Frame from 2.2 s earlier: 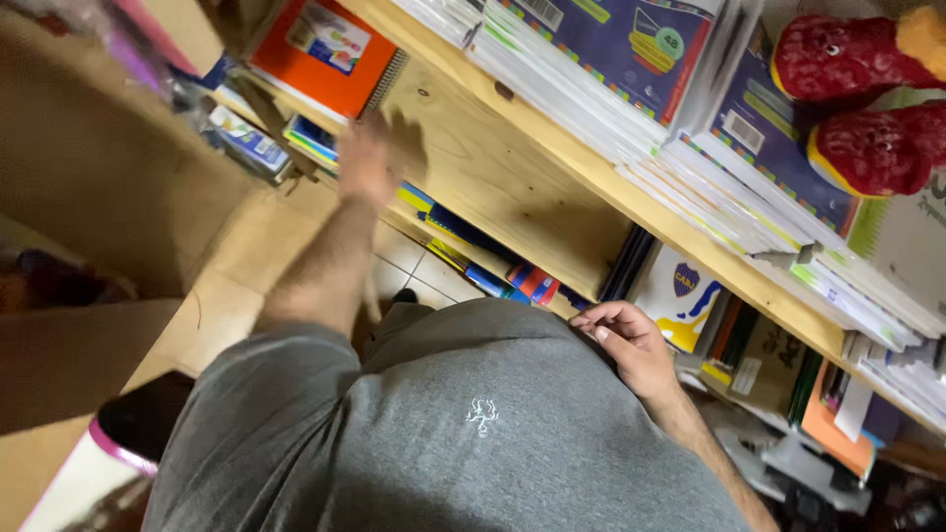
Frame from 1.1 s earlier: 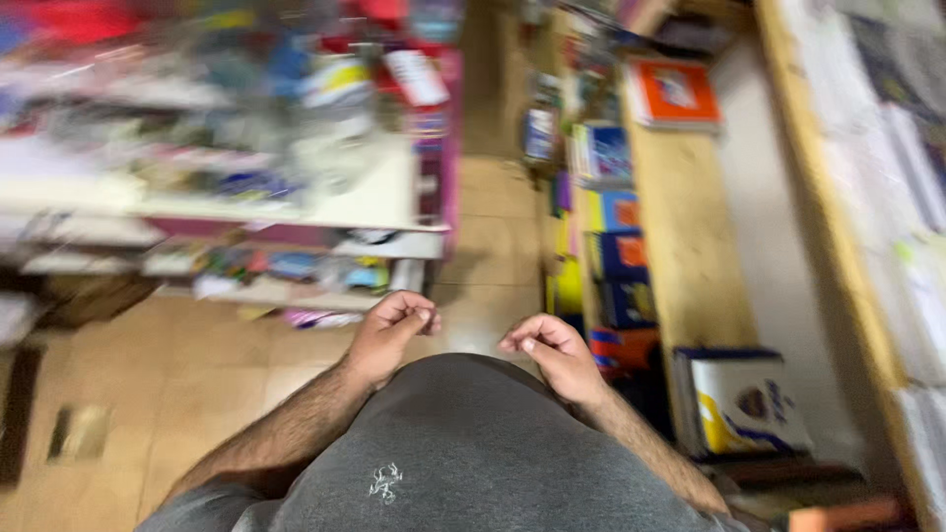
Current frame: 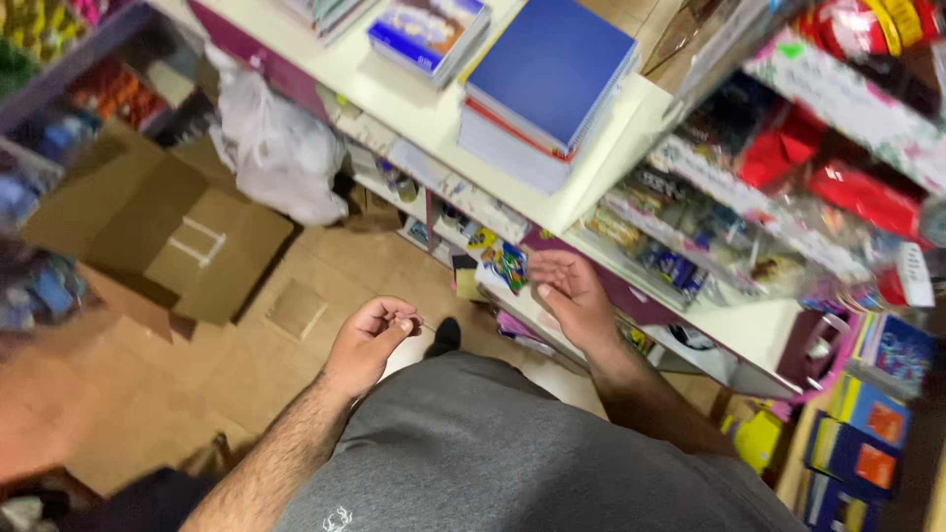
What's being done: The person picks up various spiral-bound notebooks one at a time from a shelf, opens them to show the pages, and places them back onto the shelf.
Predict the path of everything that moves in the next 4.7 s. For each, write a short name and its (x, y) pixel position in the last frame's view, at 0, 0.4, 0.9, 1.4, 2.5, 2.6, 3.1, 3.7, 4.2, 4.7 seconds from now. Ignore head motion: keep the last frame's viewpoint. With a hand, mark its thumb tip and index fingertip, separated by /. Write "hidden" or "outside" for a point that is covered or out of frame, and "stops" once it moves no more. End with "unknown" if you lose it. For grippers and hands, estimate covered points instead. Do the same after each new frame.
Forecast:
dark blue spiral notebook: (550, 69) (550, 69) (553, 63) (493, 22) (536, 96) (540, 94) (470, 40) (512, 106) (510, 106) (476, 232)
left hand: (413, 324)/(415, 308) (423, 177)/(431, 152) (458, 104)/(476, 66) outside/(499, 13) (450, 113)/(466, 65) (449, 119)/(463, 69) (458, 117)/(460, 100) (435, 160)/(436, 153) (442, 118)/(452, 102) (428, 171)/(462, 160)
right hand: (537, 289)/(542, 255) (535, 168)/(573, 127) (553, 117)/(580, 106) (459, 77)/(465, 37) (566, 181)/(592, 164) (577, 172)/(606, 158) (439, 115)/(457, 54) (563, 208)/(575, 188) (533, 180)/(563, 168) (424, 275)/(471, 259)

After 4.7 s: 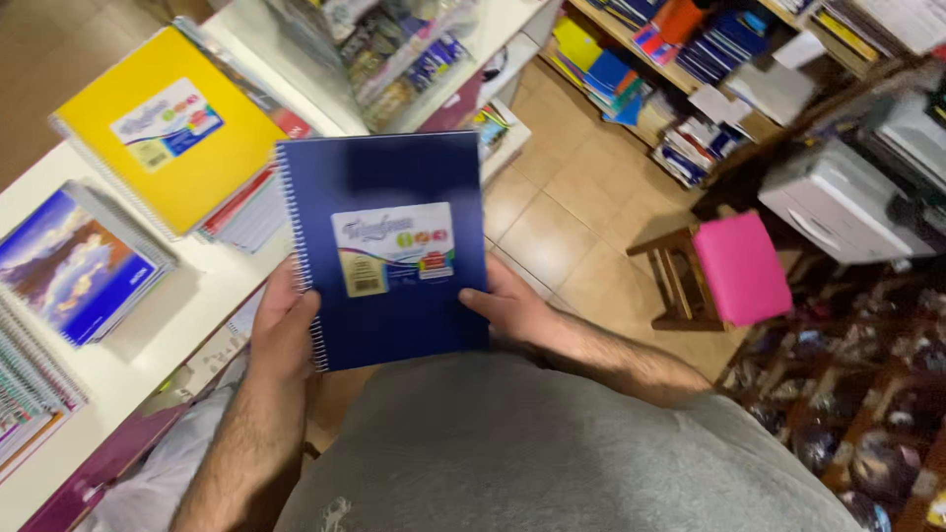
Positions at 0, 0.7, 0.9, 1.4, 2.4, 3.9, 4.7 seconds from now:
dark blue spiral notebook: (387, 248) (717, 175) (744, 134) (694, 126) outside outside outside
left hand: (315, 289)/(305, 250) (689, 231)/(670, 158) (815, 267)/(770, 170) (654, 146)/(657, 116) outside outside outside
right hand: (445, 302)/(432, 253) (755, 234)/(759, 211) (816, 229)/(777, 183) (778, 138)/(777, 116) outside outside outside

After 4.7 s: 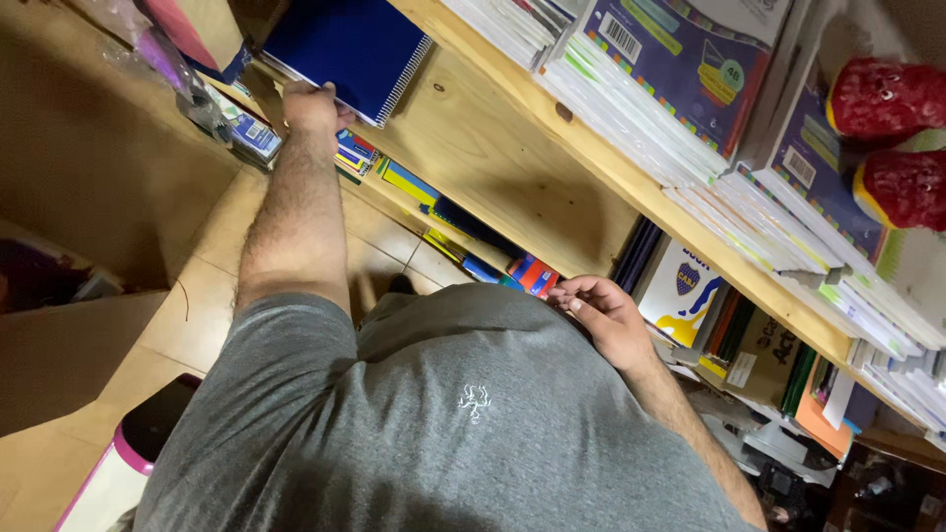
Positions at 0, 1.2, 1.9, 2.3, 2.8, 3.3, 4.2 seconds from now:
left hand: (329, 87)/(319, 82) (329, 89)/(310, 91) (464, 293)/(457, 286) (532, 487)/(521, 469) outside outside outside
right hand: (570, 301)/(563, 289) (588, 304)/(579, 294) (639, 358)/(629, 345) (630, 467)/(617, 458) outside outside outside

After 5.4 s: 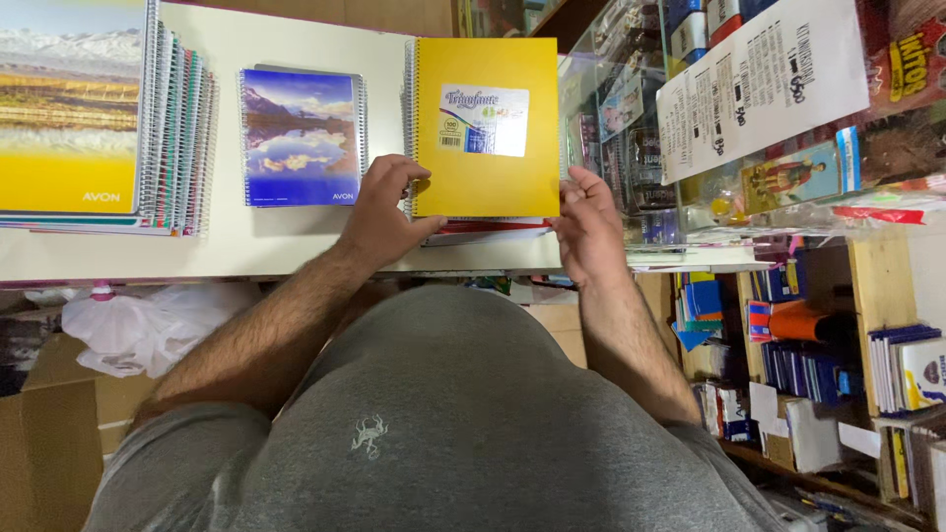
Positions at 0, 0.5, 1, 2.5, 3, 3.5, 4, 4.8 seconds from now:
yellow spiral notebook with white label: (485, 129) (462, 124) (377, 146) (534, 358) (692, 443) (855, 472) outside outside
left hand: (441, 220)/(427, 175) (445, 194)/(415, 138) (387, 210)/(361, 181) (484, 427)/(508, 366) (681, 464)/(687, 438) (791, 486)/(793, 470) (881, 371)/(883, 368) (936, 286)/(937, 269)
right hand: (565, 195)/(569, 172) (537, 200)/(524, 116) (565, 273)/(563, 230) (582, 463)/(587, 431) outside outside outside outside

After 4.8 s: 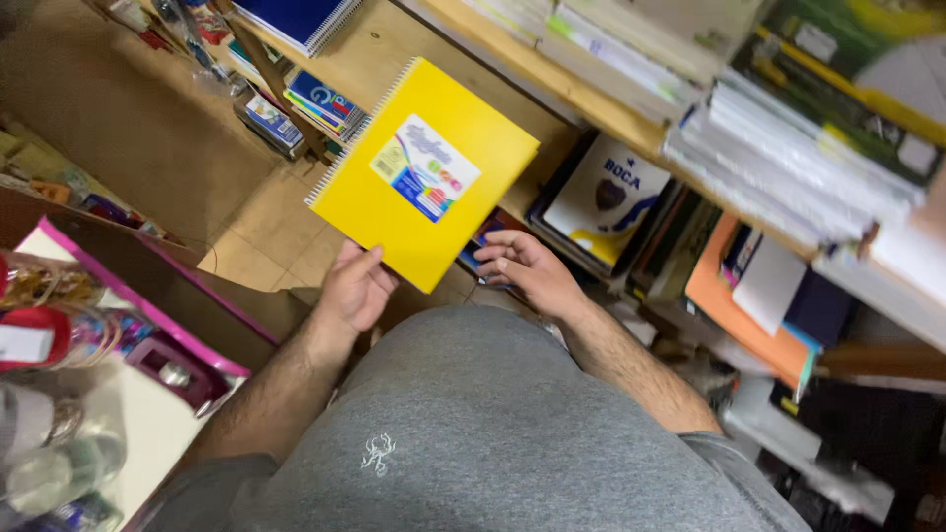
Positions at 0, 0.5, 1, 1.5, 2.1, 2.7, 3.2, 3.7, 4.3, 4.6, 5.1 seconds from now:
yellow spiral notebook with white label: (423, 173) (333, 75) outside outside outside (294, 1) outside outside stops
left hand: (384, 246)/(380, 215) (310, 118)/(303, 97) (264, 14)/(263, 4) outside outside/(281, 2) (324, 28)/outside (321, 25)/outside (416, 177)/(419, 164) (396, 292)/(397, 278) (333, 431)/(330, 413) outside
right hand: (500, 264)/(490, 237) (490, 182)/(480, 170) (431, 122)/(427, 120) (402, 114)/(397, 111) (401, 123)/(399, 123) (405, 123)/(403, 122) (423, 133)/(423, 132) (443, 153)/(441, 147) (465, 272)/(459, 274) (388, 403)/(381, 405) outside

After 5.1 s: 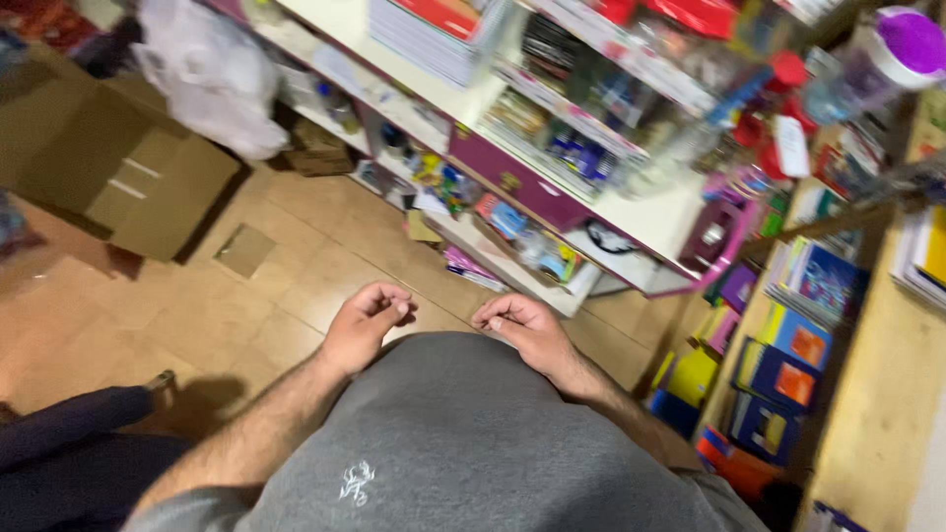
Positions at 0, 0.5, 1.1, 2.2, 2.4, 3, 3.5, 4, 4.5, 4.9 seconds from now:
autumn trees spiral notebook with red band: (443, 12) (443, 12) (443, 12) outside outside outside (414, 30) (374, 6) (413, 165) (511, 341)
left hand: (406, 308)/(409, 295) (329, 236)/(331, 221) (369, 32)/(368, 5) outside outside outside outside/(346, 10) (291, 23)/outside (339, 112)/(375, 102) (411, 341)/(489, 303)
right hand: (493, 319)/(487, 315) (424, 213)/(417, 198) (412, 62)/(417, 21) (455, 38)/(496, 35) (458, 65)/(482, 52) (468, 46)/(482, 40) (440, 88)/(463, 88) (354, 77)/(374, 86) (366, 244)/(389, 230) (435, 390)/(433, 384)

